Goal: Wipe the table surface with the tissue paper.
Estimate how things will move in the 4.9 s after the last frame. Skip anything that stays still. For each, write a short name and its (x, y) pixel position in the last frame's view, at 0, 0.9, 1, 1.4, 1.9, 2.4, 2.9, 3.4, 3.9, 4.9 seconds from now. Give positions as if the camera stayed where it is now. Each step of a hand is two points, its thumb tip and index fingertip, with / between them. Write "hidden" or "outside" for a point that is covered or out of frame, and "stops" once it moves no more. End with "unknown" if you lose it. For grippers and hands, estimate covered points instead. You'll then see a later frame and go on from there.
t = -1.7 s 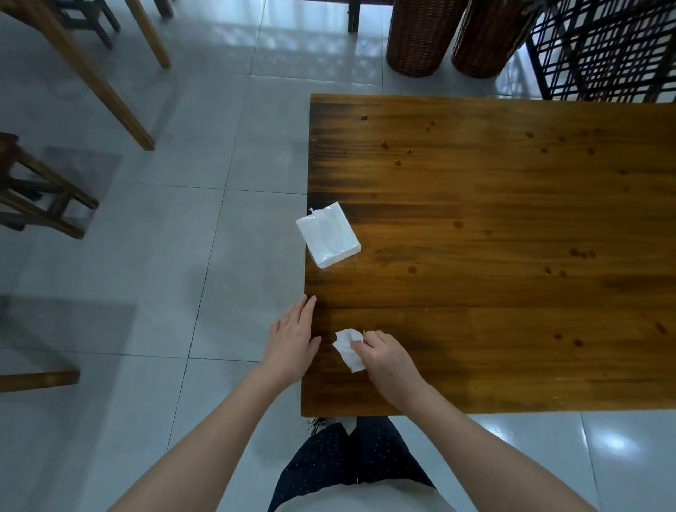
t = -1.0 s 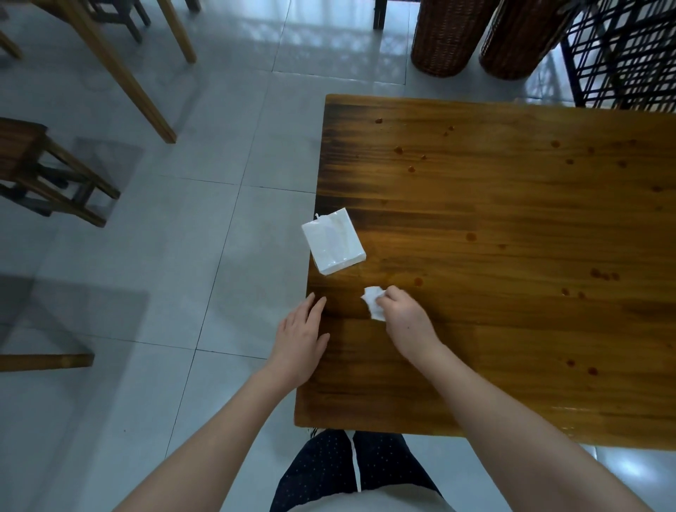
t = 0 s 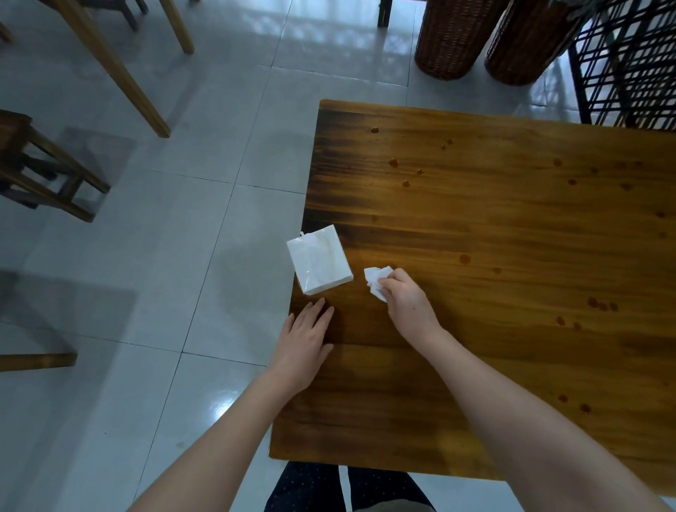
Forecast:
white plastic-wrapped tissue pack: (320, 260) (320, 260) (320, 260) (320, 260) (320, 260) (306, 242) (327, 305) (317, 305) stops
crumpled white tissue: (378, 282) (377, 244) (374, 236) (377, 216) (384, 256) (386, 242) (386, 240) (386, 240) (375, 218) (406, 185)
left hand: (333, 335)/(331, 298) (338, 317)/(340, 279) (338, 316)/(339, 277) (338, 309)/(339, 274) (362, 295)/(366, 258) (353, 247)/(341, 210) (347, 262)/(346, 241) (330, 250)/(339, 207) (334, 250)/(346, 203) (334, 249)/(347, 204)
right hand: (386, 291)/(380, 288) (382, 249)/(378, 249) (380, 241)/(376, 238) (381, 220)/(379, 214) (386, 272)/(383, 260) (390, 249)/(386, 242) (395, 244)/(387, 243) (393, 243)/(387, 242) (382, 222)/(375, 221) (413, 200)/(405, 195)

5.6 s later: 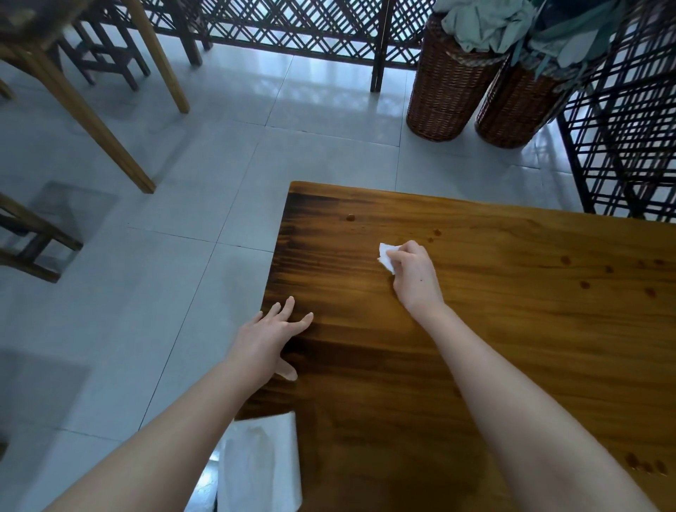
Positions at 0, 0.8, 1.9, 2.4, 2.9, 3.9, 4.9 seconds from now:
crumpled white tissue: (389, 257) (323, 227) (320, 247) (442, 236) (318, 263) (325, 260) (371, 355)
right hand: (399, 268)/(388, 264) (333, 233)/(328, 242) (325, 258)/(321, 253) (451, 243)/(444, 241) (319, 282)/(317, 268) (337, 291)/(330, 258) (379, 381)/(364, 348)

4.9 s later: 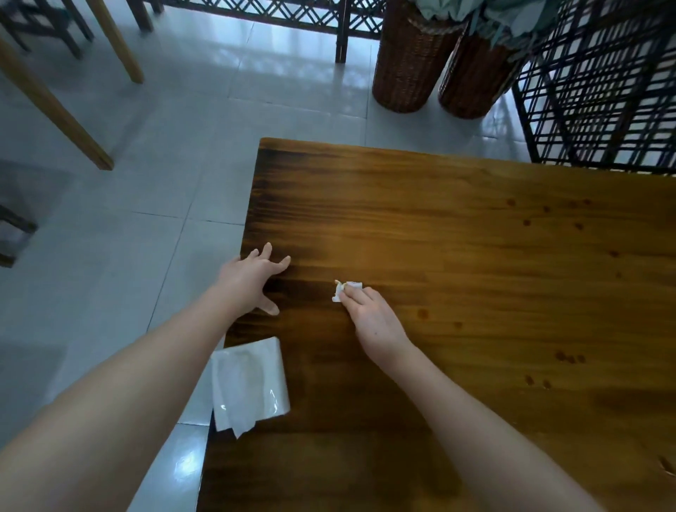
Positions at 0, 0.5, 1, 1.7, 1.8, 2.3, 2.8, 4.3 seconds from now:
crumpled white tissue: (345, 290) (430, 313) (447, 333) (391, 360) (413, 348) (337, 352) (508, 356) (566, 356)
left hand: (274, 309)/(290, 254) (318, 311)/(325, 265) (368, 378)/(369, 329) (365, 383)/(372, 328) (369, 392)/(368, 334) (353, 435)/(344, 380) (400, 442)/(390, 389) (472, 437)/(461, 388)
right hand: (354, 312)/(339, 284) (436, 335)/(423, 311) (459, 357)/(438, 338) (404, 391)/(389, 360) (427, 373)/(411, 344) (342, 385)/(332, 348) (518, 386)/(507, 356) (589, 382)/(568, 357)

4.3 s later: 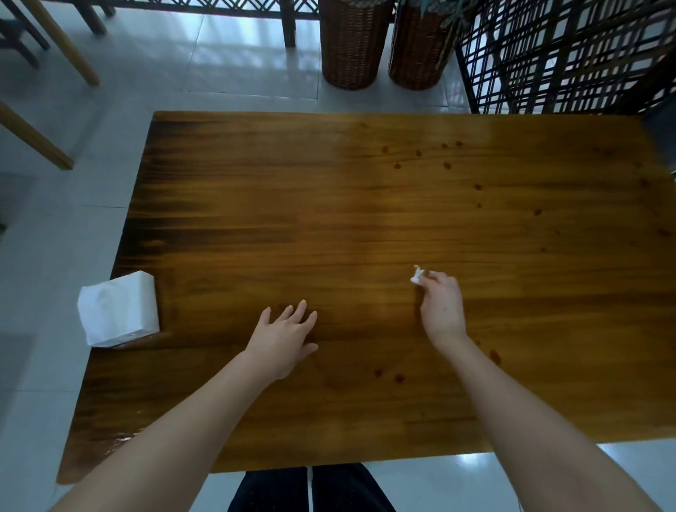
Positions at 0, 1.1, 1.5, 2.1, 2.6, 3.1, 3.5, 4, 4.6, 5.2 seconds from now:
crumpled white tissue: (418, 276) (425, 347) (353, 380) (387, 382) (411, 385) (315, 403) (374, 388) (398, 382) (356, 377) (524, 390)
left hand: (316, 341)/(317, 307) (314, 339)/(317, 307) (316, 340)/(316, 307) (303, 342)/(313, 310) (266, 387)/(275, 349) (250, 415)/(260, 374) (248, 415)/(257, 374) (279, 421)/(280, 380) (261, 416)/(263, 376) (382, 399)/(389, 360)
right hand: (434, 294)/(422, 276) (432, 367)/(428, 350) (358, 403)/(349, 383) (394, 399)/(390, 380) (418, 401)/(415, 385) (322, 420)/(314, 398) (383, 405)/(377, 383) (400, 396)/(394, 380) (367, 395)/(354, 373) (533, 409)/(525, 386)

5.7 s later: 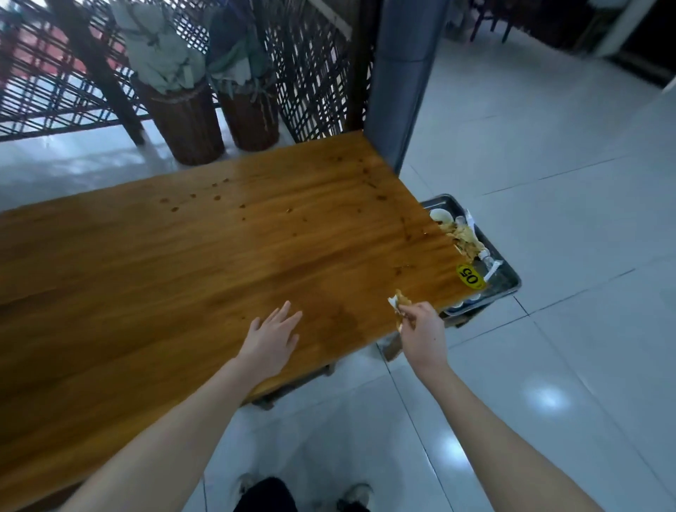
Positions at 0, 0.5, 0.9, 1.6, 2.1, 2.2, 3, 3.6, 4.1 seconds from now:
crumpled white tissue: (399, 305) (488, 275) (510, 222) hidden hidden hidden hidden hidden hidden
left hand: (298, 332)/(302, 306) (385, 265)/(388, 247) (401, 226)/(400, 212) (348, 233)/(334, 219) (220, 320)/(202, 300) (185, 346)/(165, 324) outside outside outside
right hand: (409, 315)/(401, 304) (497, 285)/(488, 278) (521, 230)/(510, 223) (436, 189)/(426, 189) (313, 245)/(302, 244) (278, 264)/(268, 264) (10, 382)/outside outside outside

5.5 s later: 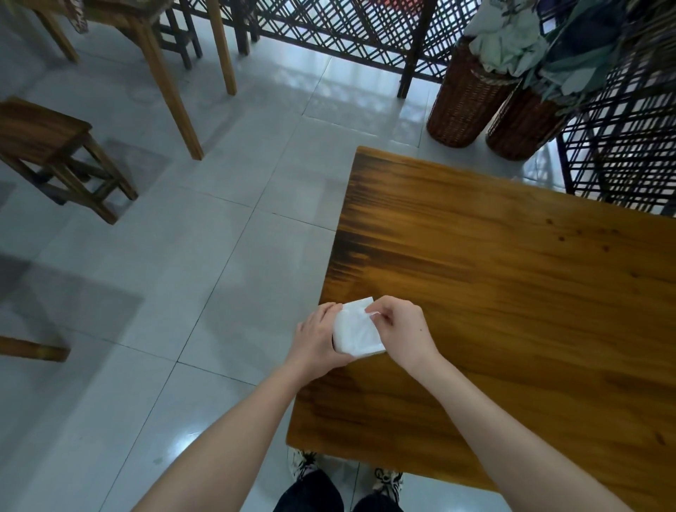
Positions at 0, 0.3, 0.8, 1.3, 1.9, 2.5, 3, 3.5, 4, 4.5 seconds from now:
white plastic-wrapped tissue pack: (356, 329) (359, 318) (364, 299) stops
flat white tissue sheet: (361, 325) (387, 316) (453, 302) (487, 381) (464, 385) (481, 340) (436, 335) (457, 291) (451, 283) (459, 280)
left hand: (364, 357)/(343, 305) (366, 346)/(344, 298) (364, 325)/(347, 277) (368, 336)/(365, 295) (398, 372)/(388, 330) (419, 357)/(415, 320) (411, 336)/(409, 305) (421, 318)/(416, 290) stops
right hand: (373, 313)/(365, 308) (406, 302)/(399, 299) (485, 301)/(483, 295) (523, 367)/(516, 362) (471, 398)/(461, 375) (496, 361)/(482, 327) (444, 355)/(430, 321) (470, 308)/(456, 277) (470, 299)/(452, 270) (467, 301)/(456, 270)

